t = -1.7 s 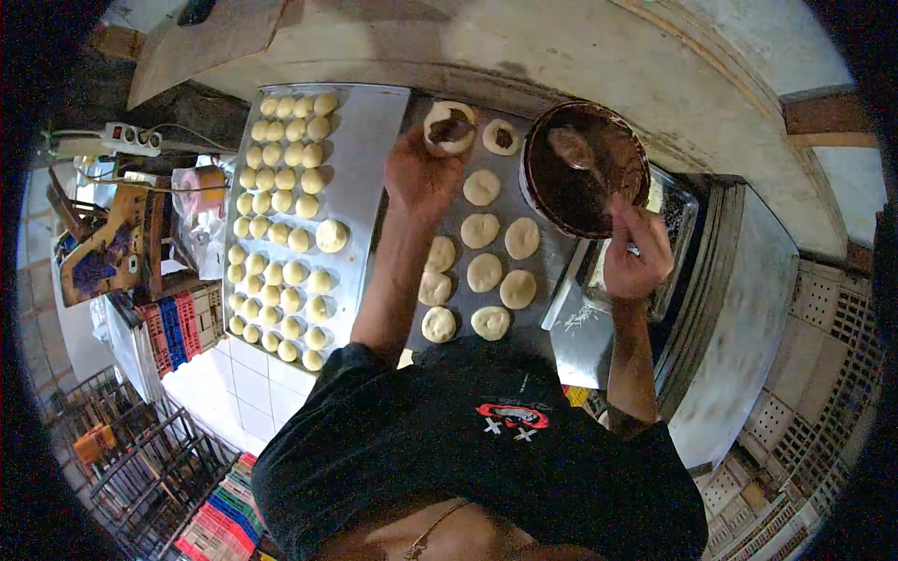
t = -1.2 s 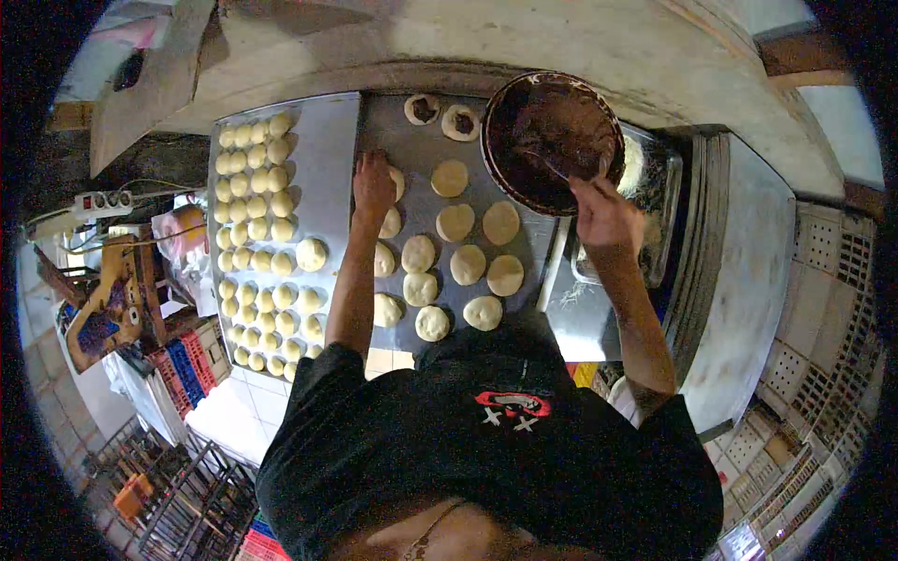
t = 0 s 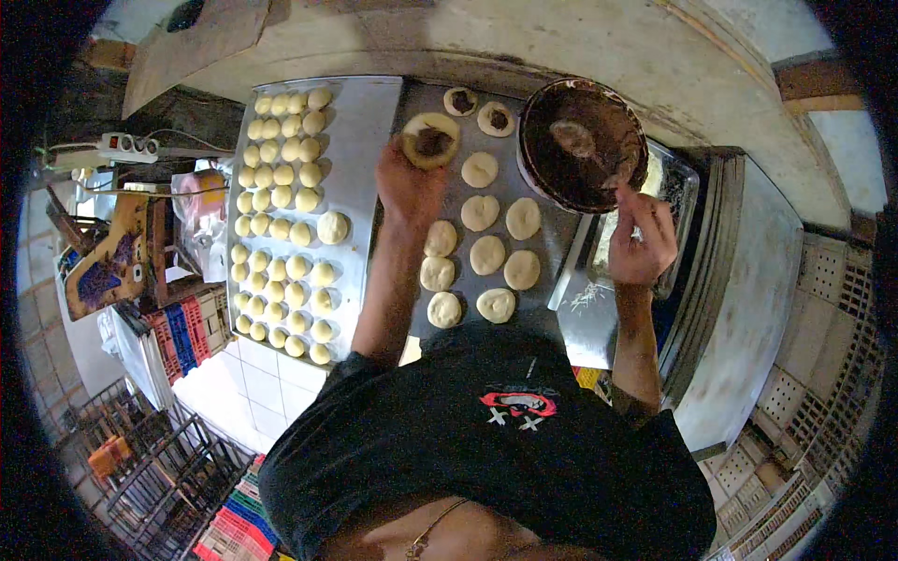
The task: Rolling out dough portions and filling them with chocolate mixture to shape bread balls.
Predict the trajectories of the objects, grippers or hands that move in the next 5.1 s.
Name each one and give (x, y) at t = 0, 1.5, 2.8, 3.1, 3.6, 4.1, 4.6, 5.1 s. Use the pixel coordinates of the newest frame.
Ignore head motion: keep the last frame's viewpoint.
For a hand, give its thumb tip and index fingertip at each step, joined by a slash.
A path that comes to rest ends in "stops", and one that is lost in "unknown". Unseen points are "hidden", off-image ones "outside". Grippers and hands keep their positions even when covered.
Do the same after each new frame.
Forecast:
metal spoon: (592, 157) (554, 211) (610, 214) (591, 159) (588, 194) (558, 244) (581, 165) (591, 199)
flat dough disc: hidden (479, 189) (411, 171) (418, 174) stops
flat dough disc: (397, 241) (397, 241) hidden (402, 245) (410, 244) (526, 258) (389, 218) (400, 211)
left hand: (431, 139)/(428, 127) (431, 191)/(460, 164) (376, 175)/(404, 149) (409, 207)/(403, 192) (413, 254)/(404, 239) (483, 229)/(530, 207) (391, 212)/(378, 205) (481, 173)/(478, 151)
right hand: (627, 199)/(624, 184) (599, 241)/(594, 230) (627, 233)/(622, 218) (634, 193)/(626, 176) (623, 213)/(620, 206) (597, 275)/(594, 264) (629, 206)/(621, 187) (629, 219)/(623, 210)

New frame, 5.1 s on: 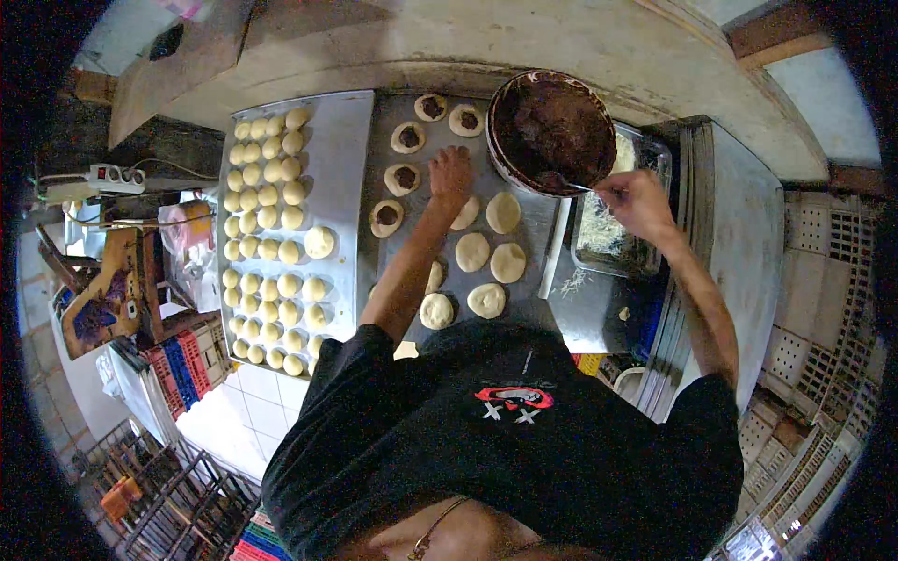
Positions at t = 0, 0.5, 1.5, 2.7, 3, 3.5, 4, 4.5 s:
metal spoon: (571, 185) (534, 212) (581, 173) (556, 238) (573, 154) (583, 180) (548, 198) (541, 241)
flat dough disc: (452, 168) (478, 218) (464, 157) stops
flat dough disc: (466, 212) (466, 210) (467, 207) (435, 207) (454, 194) stops
flat dough disc: (424, 240) (424, 240) (424, 240) (424, 240) (424, 240) (421, 240) (451, 229) (470, 241)
left hand: (463, 174)/(459, 153) (452, 190)/(489, 174) (468, 190)/(449, 168) (406, 200)/(431, 169) (444, 185)/(436, 174) (419, 238)/(411, 227) (412, 212)/(459, 190) (424, 236)/(468, 205)
right hand: (609, 201)/(603, 193) (568, 240)/(569, 229) (615, 196)/(603, 182) (587, 263)/(583, 252) (624, 187)/(608, 166) (607, 184)/(602, 181) (576, 235)/(573, 222) (586, 268)/(577, 256)

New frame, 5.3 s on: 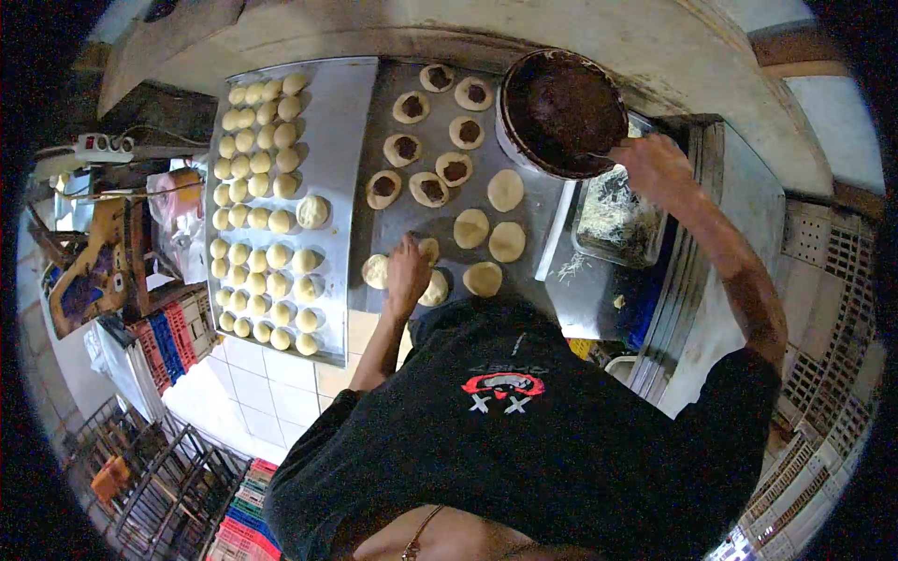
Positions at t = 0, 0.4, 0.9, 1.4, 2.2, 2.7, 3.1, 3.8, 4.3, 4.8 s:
metal spoon: (595, 154) (596, 165) (543, 236) (557, 220) (622, 152) (574, 185) (547, 233) (600, 131) (603, 165) (571, 214)
flat dough disc: (424, 251) (412, 257) (533, 257) (404, 232) (415, 238) stops
flat dough disc: (471, 227) (471, 227) (471, 227) (471, 227) (475, 226) (438, 244) (511, 271) (469, 232) stops
flat dough disc: (505, 189) (505, 189) (505, 189) (505, 189) (505, 189) (505, 189) (505, 189) (505, 189) (507, 198) (526, 220)
left hand: (428, 255)/(417, 241) (418, 253)/(423, 237) (489, 222)/(542, 205) (366, 229)/(393, 196) (487, 224)/(486, 206) (433, 239)/(439, 221) (464, 218)/(519, 199) (493, 229)/(487, 205) (508, 204)/(505, 187) (493, 198)/(536, 182)
right hand: (637, 166)/(621, 158) (624, 174)/(622, 168) (581, 257)/(578, 247) (598, 246)/(592, 238) (653, 169)/(636, 158) (600, 217)/(598, 206) (592, 254)/(588, 246) (645, 153)/(629, 134) (635, 172)/(623, 164) (604, 243)/(601, 228)

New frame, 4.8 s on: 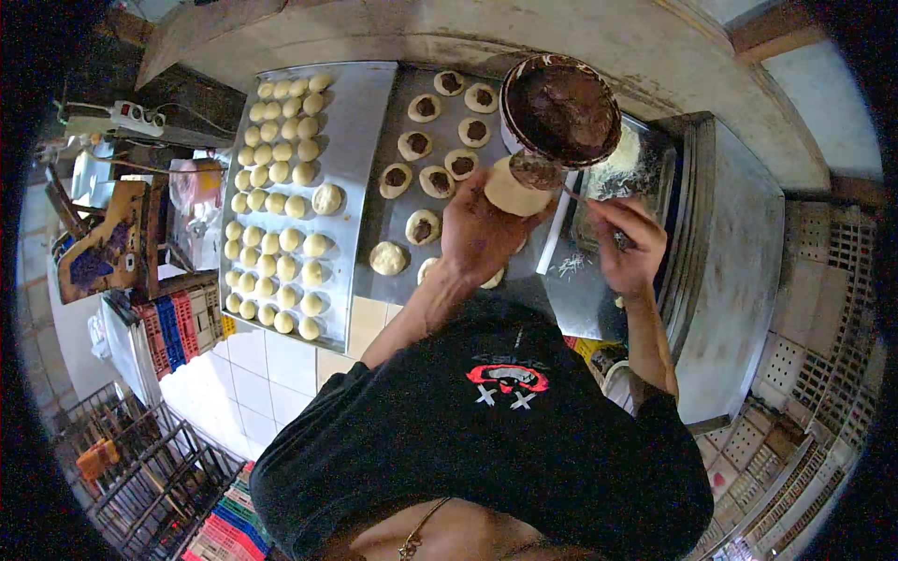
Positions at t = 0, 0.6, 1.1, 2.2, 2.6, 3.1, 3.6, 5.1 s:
metal spoon: (561, 189) (604, 199) hidden (574, 193) (559, 188) (606, 138) (612, 147) (582, 218)
flat dough disc: (516, 187) (461, 172) (450, 196) (500, 170) (478, 158) (503, 180) stops
flat dough disc: (509, 235) (509, 235) (509, 235) (509, 235) (509, 235) (509, 235) (508, 236) (497, 181)
left hand: (487, 170)/(527, 158) (426, 168)/(465, 149) (423, 188)/(456, 175) (458, 166)/(498, 148) (449, 160)/(482, 142) (517, 179)/(501, 158) (513, 246)/(517, 232) (452, 174)/(489, 155)
right hand: (594, 218)/(590, 201) (631, 226)/(629, 215) (610, 156)/(607, 154) (615, 225)/(611, 208) (603, 218)/(596, 206) (632, 175)/(633, 164) (648, 160)/(634, 148) (621, 249)/(619, 237)

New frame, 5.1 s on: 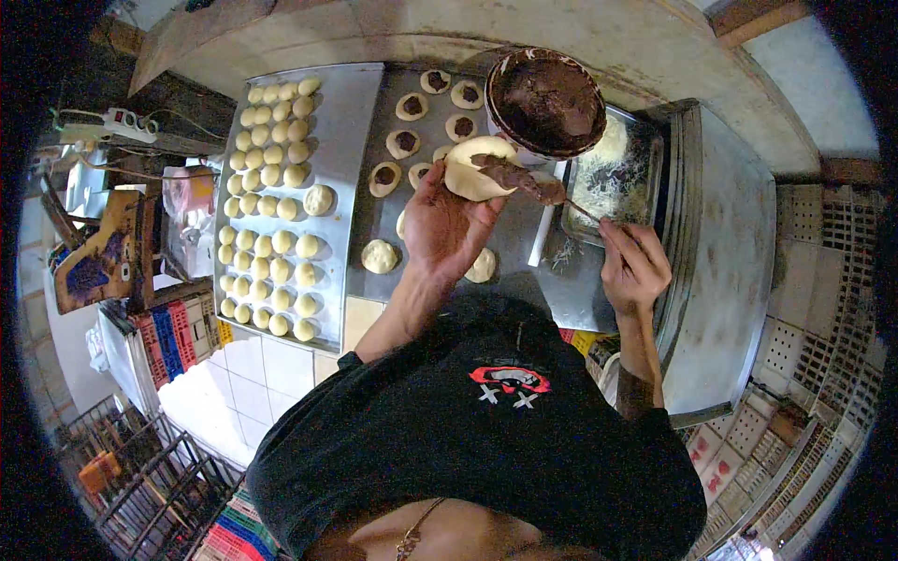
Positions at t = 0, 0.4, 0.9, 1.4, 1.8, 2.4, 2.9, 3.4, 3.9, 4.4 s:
metal spoon: (568, 202) (548, 162) (575, 119) (587, 141) (537, 186) (541, 237) (529, 230) (502, 254) (582, 128) (567, 143)
flat dough disc: (480, 167) (513, 194) (518, 228) stops
flat dough disc: (480, 265) (480, 265) (471, 261) (479, 261) (477, 211) (457, 231) (448, 227) (474, 245) (479, 277) (479, 277)
left hand: (437, 164)/(472, 144) (488, 178)/(513, 175) (496, 272)/(500, 242) (473, 276)/(479, 261) (455, 190)/(506, 178) (422, 209)/(460, 188) (415, 218)/(444, 194) (446, 222)/(477, 214) (435, 278)/(431, 255) (426, 272)/(430, 255)
right hand: (610, 231)/(606, 218) (582, 193)/(582, 184) (625, 139)/(607, 119) (605, 139)/(603, 137) (572, 211)/(570, 197) (590, 256)/(583, 252) (584, 254)/(574, 243) (529, 273)/(526, 270) (616, 162)/(612, 150) (593, 150)/(593, 147)

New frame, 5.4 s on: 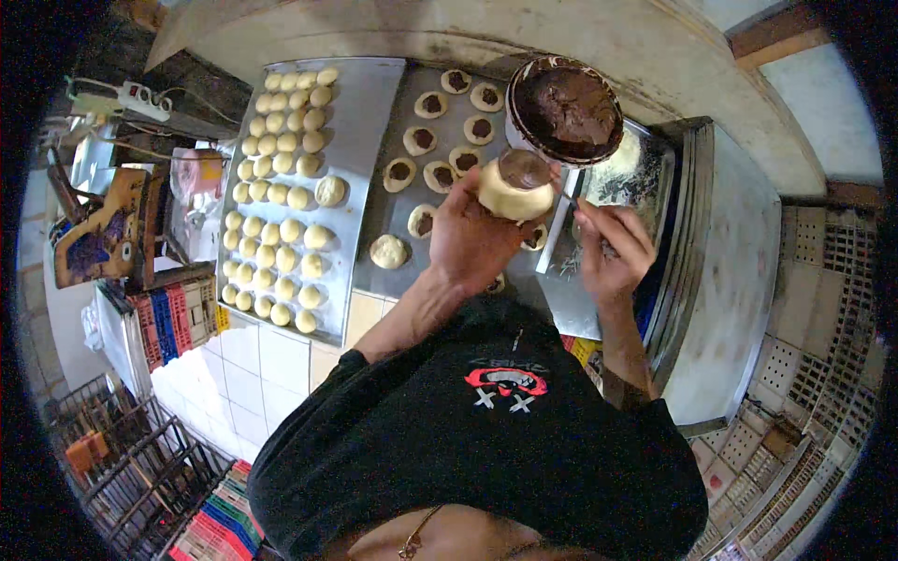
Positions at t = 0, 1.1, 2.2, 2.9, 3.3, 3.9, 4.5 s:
metal spoon: (553, 187) (556, 110) (575, 195) (606, 124) (595, 152) stops
flat dough disc: (515, 189) (442, 274) (442, 274) (442, 274) (442, 274) hidden hidden
flat dough disc: (389, 251) (389, 254) (462, 195) (369, 204) (414, 251) (555, 321) (555, 245)
left hand: (476, 168)/(526, 154) (386, 261)/(382, 240) (442, 174)/(480, 154) (333, 194)/(369, 170) (383, 222)/(428, 206) (478, 321)/(541, 228) (523, 229)/(541, 222)
right hand: (584, 217)/(582, 200) (564, 139)/(563, 131) (586, 227)/(591, 210) (629, 148)/(622, 133) (509, 191)/(511, 179) (619, 214)/(634, 212) (579, 222)/(593, 208)

